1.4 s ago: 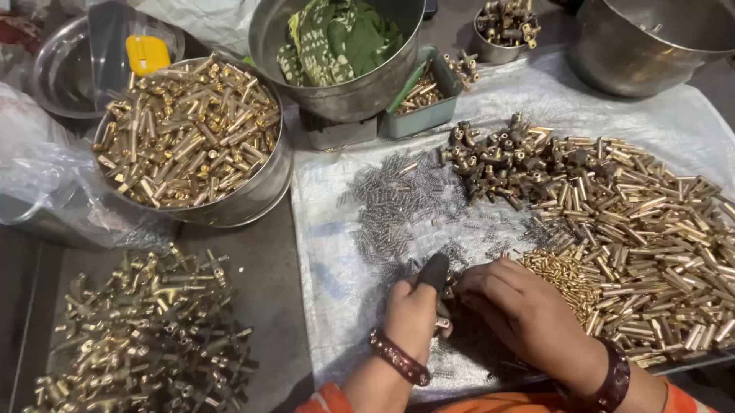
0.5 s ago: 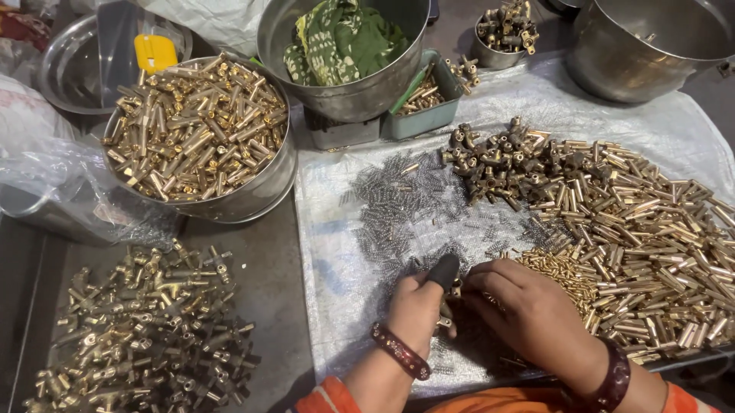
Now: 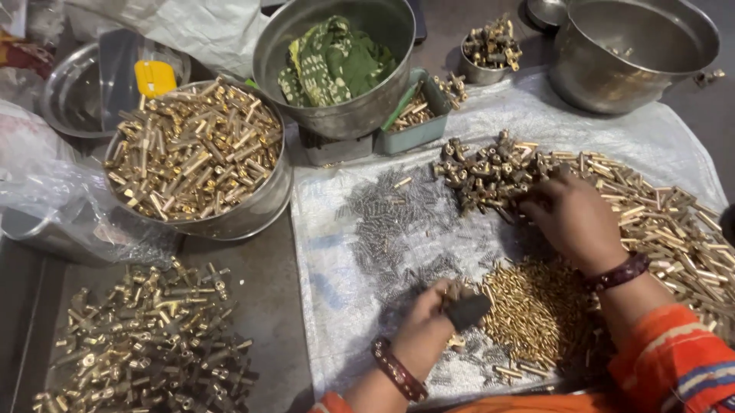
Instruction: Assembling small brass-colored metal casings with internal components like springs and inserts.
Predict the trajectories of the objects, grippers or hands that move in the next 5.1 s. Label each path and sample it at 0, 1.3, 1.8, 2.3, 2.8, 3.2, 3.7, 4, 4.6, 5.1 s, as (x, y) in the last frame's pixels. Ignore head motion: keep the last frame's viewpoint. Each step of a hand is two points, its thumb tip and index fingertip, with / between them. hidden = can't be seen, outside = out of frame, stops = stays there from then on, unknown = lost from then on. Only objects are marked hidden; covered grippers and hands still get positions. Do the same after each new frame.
brass valve fitting: (456, 333) hidden hidden hidden hidden hidden (438, 339) (437, 337) (435, 341) (387, 330)
brass valve fitting: (528, 197) (456, 293) (445, 279) (455, 292) (459, 308) (468, 317) (451, 307) (448, 296) (443, 310) (401, 291)
left hand: (475, 305)/(477, 300) (473, 307)/(470, 275) (454, 295)/(459, 269) (467, 306)/(467, 296) (481, 318)/(481, 303) (468, 299)/(480, 304) (451, 281)/(467, 296) (437, 266)/(462, 292) (441, 275)/(446, 293) (389, 288)/(402, 269)
right hand: (528, 204)/(536, 185) (476, 294)/(476, 282) (500, 217)/(513, 209) (484, 289)/(480, 274) (482, 291)/(475, 276) (492, 308)/(478, 284) (504, 263)/(503, 246) (482, 281)/(484, 265) (462, 303)/(463, 287) (491, 262)/(492, 250)

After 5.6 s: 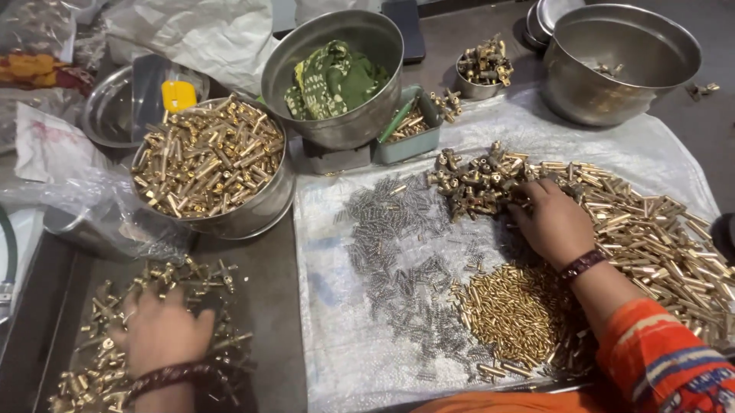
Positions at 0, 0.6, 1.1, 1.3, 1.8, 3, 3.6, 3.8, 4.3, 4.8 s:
brass valve fitting: (519, 198) (504, 230) (443, 293) (430, 286) (434, 283) (442, 286) (432, 280) (435, 280) (441, 284) (449, 294)
left hand: (209, 315)/(178, 288) (478, 313)/(480, 278) (461, 302)/(458, 278) (451, 296)/(455, 280) (446, 296)/(451, 283) (454, 301)/(456, 285) (441, 297)/(450, 287) (440, 299)/(451, 287) (448, 296)/(457, 295) (451, 316)/(459, 297)
right hand: (513, 207)/(521, 190) (518, 238)/(520, 222) (482, 259)/(470, 243) (480, 254)/(475, 243) (484, 264)/(471, 245) (468, 289)/(461, 281) (467, 285)/(458, 276) (467, 287)/(457, 276) (473, 285)/(464, 275) (483, 275)/(478, 266)

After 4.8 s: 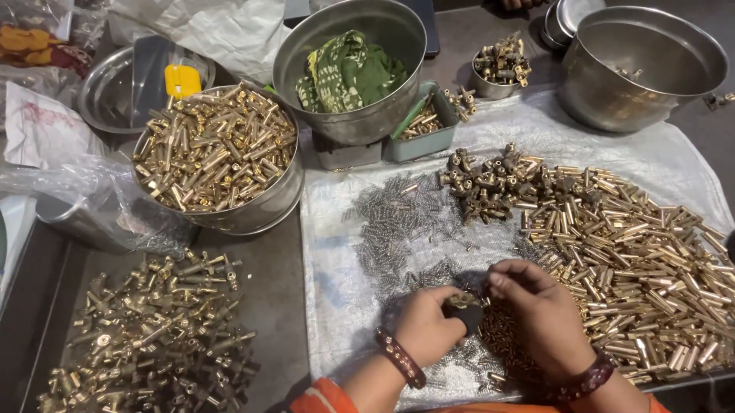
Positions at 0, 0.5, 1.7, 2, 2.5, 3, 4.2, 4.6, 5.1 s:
brass valve fitting: (462, 301) (469, 303) (460, 294) (451, 292) (459, 298) (458, 298) (470, 309) (458, 305) (439, 294)
left hand: (464, 324)/(472, 304) (469, 322)/(470, 307) (477, 308)/(479, 297) (468, 301)/(476, 292) (467, 323)/(476, 299) (473, 312)/(481, 301) (468, 304)/(476, 311) (456, 292)/(468, 297) (433, 271)/(452, 295)
right hand: (499, 282)/(493, 272) (479, 304)/(478, 293) (520, 218)/(532, 209) (534, 239)/(524, 215) (493, 301)/(487, 293) (559, 228)/(548, 211) (511, 259)/(507, 247) (473, 254)/(469, 246) (495, 242)/(491, 232)

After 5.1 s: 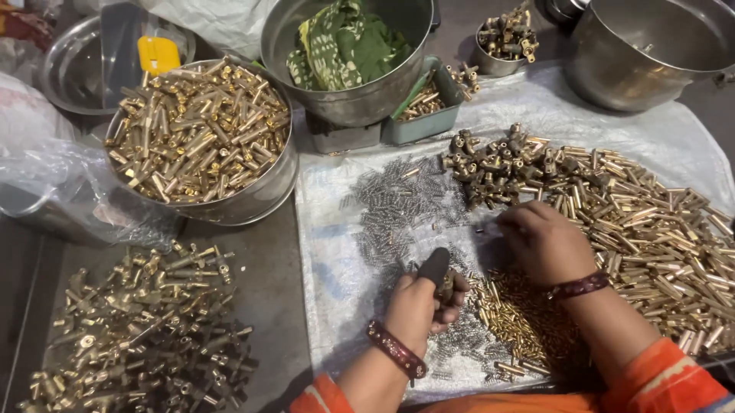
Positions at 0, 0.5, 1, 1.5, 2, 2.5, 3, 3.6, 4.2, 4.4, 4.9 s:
brass valve fitting: hidden hidden hidden hidden (575, 168) (556, 190) (505, 244) (448, 278) (451, 285) (456, 294) (461, 284)
left hand: (439, 264)/(459, 289) (451, 265)/(462, 290) (429, 259)/(439, 286) (439, 278)/(451, 291) (454, 275)/(462, 286) (449, 286)/(470, 277) (464, 303)/(455, 262) (465, 285)/(461, 268) (457, 301)/(466, 277) (469, 308)/(473, 284) (480, 302)/(486, 289)
right hand: (502, 232)/(498, 221) (482, 232)/(488, 223) (460, 295)/(457, 279) (472, 306)/(469, 289) (562, 172)/(589, 137) (562, 196)/(564, 181) (511, 242)/(513, 221) (499, 283)/(489, 260) (501, 290)/(495, 274) (479, 304)/(475, 289) (536, 234)/(529, 221)

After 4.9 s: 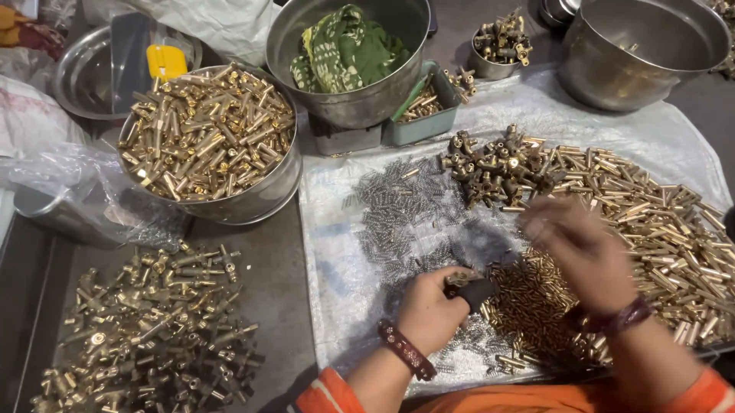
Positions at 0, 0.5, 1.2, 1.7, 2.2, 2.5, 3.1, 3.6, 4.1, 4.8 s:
brass valve fitting: (461, 279) (458, 277) (459, 275) (474, 289) (463, 308) (465, 291) (456, 283) (448, 295) (451, 298) (464, 304)
left hand: (479, 296)/(485, 284) (473, 293)/(481, 278) (470, 287)/(469, 270) (473, 307)/(482, 278) (475, 277)/(487, 292) (463, 265)/(477, 269) (452, 250)/(470, 279) (446, 253)/(455, 272) (456, 261)/(465, 275) (468, 273)/(479, 285)
right hand: (532, 229)/(525, 216) (514, 213)/(521, 201) (501, 266)/(492, 256) (500, 261)/(488, 250) (486, 291)/(473, 260) (554, 228)/(550, 214) (513, 256)/(511, 241) (466, 292)/(459, 274) (473, 290)/(472, 274) (535, 177)/(541, 166)

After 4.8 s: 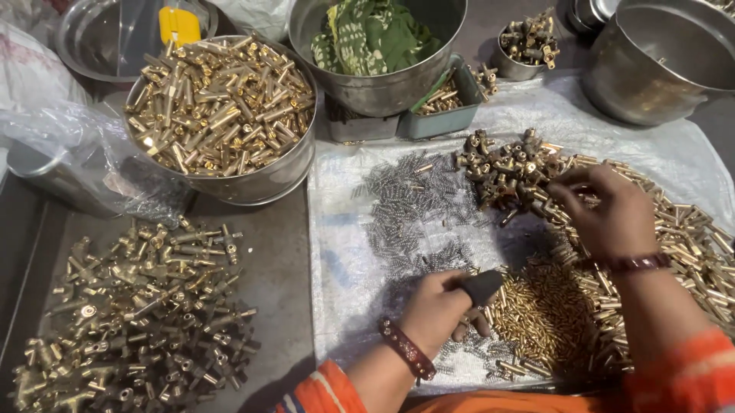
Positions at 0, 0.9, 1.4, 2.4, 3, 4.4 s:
brass valve fitting: (471, 314) hidden hidden hidden hidden (449, 324)
brass valve fitting: (563, 188) (474, 277) (472, 290) (473, 281) (475, 292) (465, 288)
left hand: (479, 284)/(489, 297) (478, 300)/(481, 280) (484, 305)/(485, 288) (481, 295)/(472, 274) (490, 306)/(490, 287) (461, 257)/(479, 288)
right hand: (553, 192)/(559, 182) (518, 254)/(520, 239) (489, 297)/(487, 284) (505, 267)/(490, 260) (487, 286)/(489, 278) (503, 283)/(496, 262)

